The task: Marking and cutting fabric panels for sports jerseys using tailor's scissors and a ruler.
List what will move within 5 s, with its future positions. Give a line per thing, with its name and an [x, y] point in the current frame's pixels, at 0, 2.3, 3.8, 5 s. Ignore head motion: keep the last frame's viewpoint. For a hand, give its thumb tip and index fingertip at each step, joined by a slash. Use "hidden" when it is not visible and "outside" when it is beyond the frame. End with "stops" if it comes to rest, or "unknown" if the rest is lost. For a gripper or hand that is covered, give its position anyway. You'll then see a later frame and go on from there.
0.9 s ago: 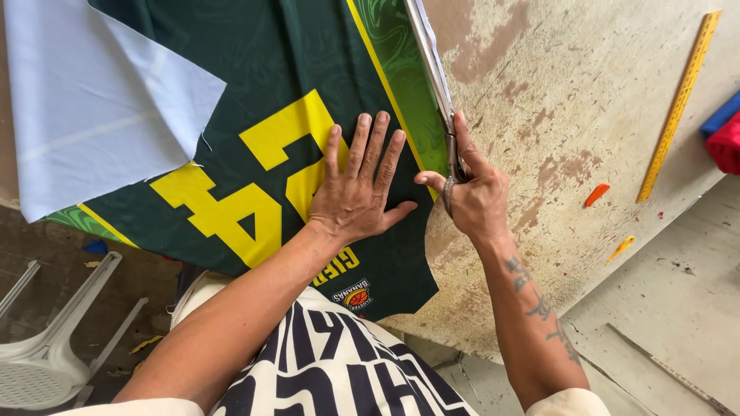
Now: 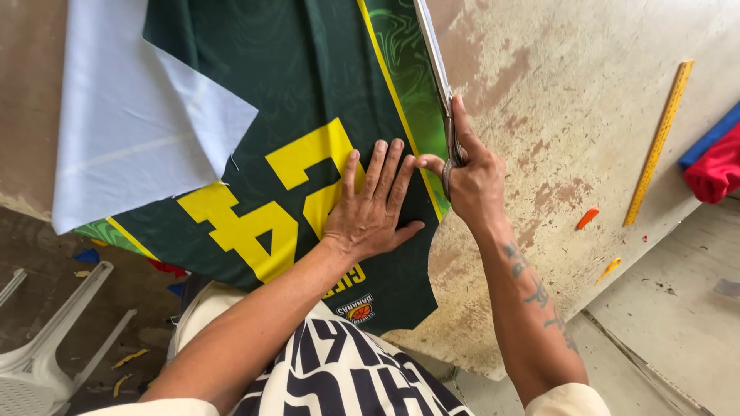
green jersey panel with number 24 and white reverse: [289, 150] hidden [415, 210] [464, 219]
metal tailor's scissors: [445, 104] [553, 240] stops
right hand: [413, 160]/[456, 94] [493, 242]/[534, 222] [480, 284]/[482, 281] [484, 271]/[503, 277]

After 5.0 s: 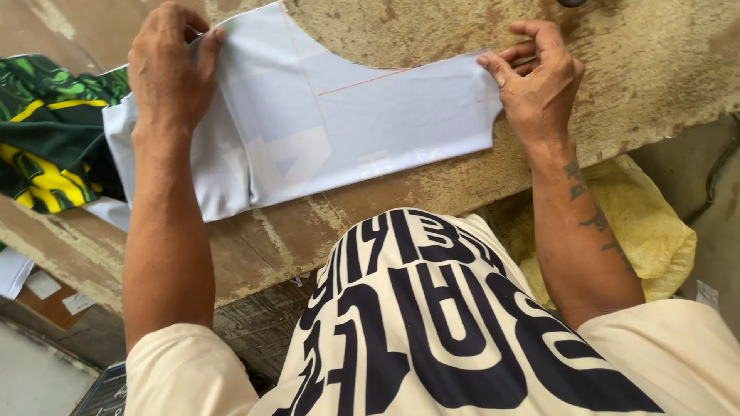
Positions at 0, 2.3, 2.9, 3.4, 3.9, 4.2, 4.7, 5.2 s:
green jersey panel with number 24 and white reverse: [260, 127] [341, 128] [425, 103] stops
yellow ruler: hidden outside [446, 121] [469, 125] stops
orange tailor's chalk: outside outside outside outside outside outside [433, 66] hidden
left hand: [213, 32]/[200, 32] [468, 142]/[448, 129] [451, 113]/[396, 98] [467, 113]/[402, 90] [472, 120]/[412, 96] [471, 114]/[413, 97] [481, 116]/[409, 97] [481, 113]/[411, 93]
right hand: [484, 54]/[511, 31] outside [542, 126]/[536, 118] outside outside outside [419, 57]/[431, 57] [414, 42]/[430, 54]

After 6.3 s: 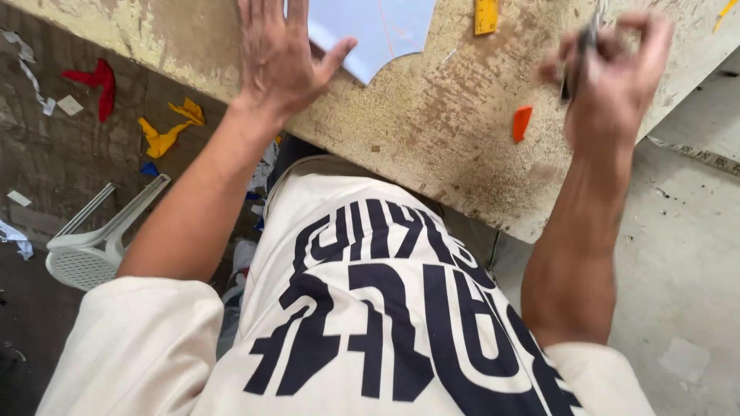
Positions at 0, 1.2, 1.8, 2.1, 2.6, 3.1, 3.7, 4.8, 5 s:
metal tailor's scissors: [582, 52] [405, 133] [406, 129] [401, 94] [393, 57] [385, 19] outside [402, 202] [405, 195]
left hand: [362, 40]/outside [371, 67]/outside [377, 64]/outside [380, 61]/outside [381, 68]/outside [380, 77]/outside [377, 77]/outside [385, 114]/[401, 45] [386, 109]/[401, 40]
right hand: [576, 40]/[617, 23] [398, 206]/[423, 151] [392, 205]/[424, 149] [388, 174]/[420, 122] [383, 146]/[414, 96] [373, 118]/[412, 64] [363, 83]/[404, 29] [396, 247]/[400, 222] [370, 251]/[402, 219]

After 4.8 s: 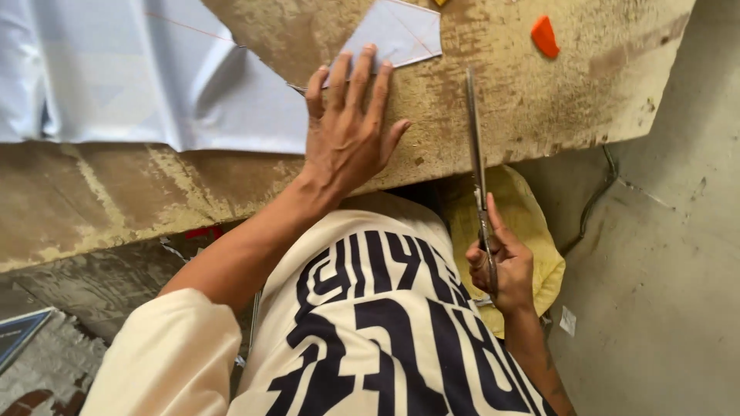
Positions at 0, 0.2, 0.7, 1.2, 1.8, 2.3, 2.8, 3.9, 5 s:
metal tailor's scissors: [479, 185] [479, 179] [483, 153] [478, 138] [459, 142] [431, 141] [424, 136] outside outside
small white fabric strip: hidden hidden hidden hidden [440, 26] [440, 26] [449, 38] [469, 47] [469, 47]
right hand: [501, 226]/[490, 199] [478, 248]/[490, 199] [471, 234]/[494, 174] [464, 224]/[489, 161] [434, 222]/[467, 167] [401, 220]/[437, 171] [424, 195]/[421, 168] [604, 31]/outside [309, 142]/[270, 40]

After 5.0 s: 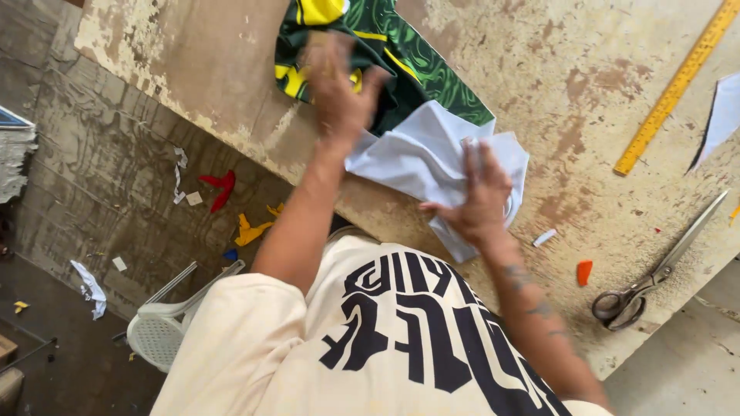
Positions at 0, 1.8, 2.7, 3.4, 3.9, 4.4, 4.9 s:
green jersey panel with yellow shoulder and swoosh: hidden outside [222, 36] outside [260, 39] [271, 43] [271, 44]
left hand: [386, 72]/[356, 50] outside [241, 5]/outside outside outside outside outside
right hand: [427, 202]/[464, 145] [493, 77]/[547, 45] [322, 105]/[365, 84] [420, 119]/[440, 109] [358, 145]/[391, 133] [374, 140]/[389, 143] [403, 133]/[415, 134]

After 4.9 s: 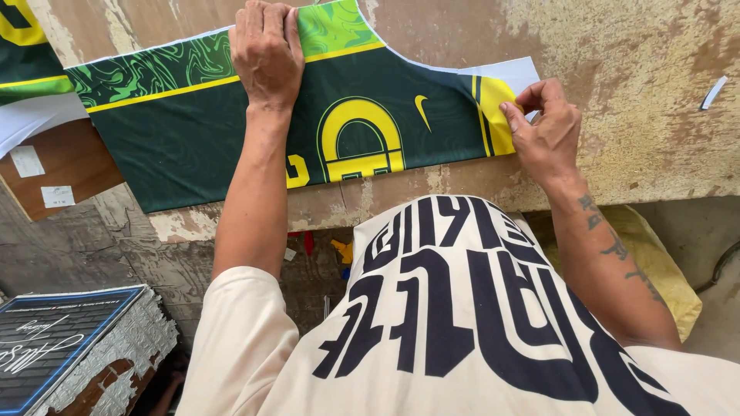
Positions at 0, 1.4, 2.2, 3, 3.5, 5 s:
green jersey panel with yellow shoulder and swoosh: [306, 116] [307, 117] [314, 118] [315, 116] [319, 114] [322, 87]
left hand: [297, 11]/[285, 8] [386, 47]/[380, 29] [424, 75]/[427, 66] [432, 63]/[436, 55] [418, 60]/[415, 35] outside
right hand: [504, 105]/[521, 98] [533, 73]/[554, 66] [518, 120]/[525, 110] [538, 75]/[556, 53] [538, 74]/[557, 53] [517, 129]/[539, 102]

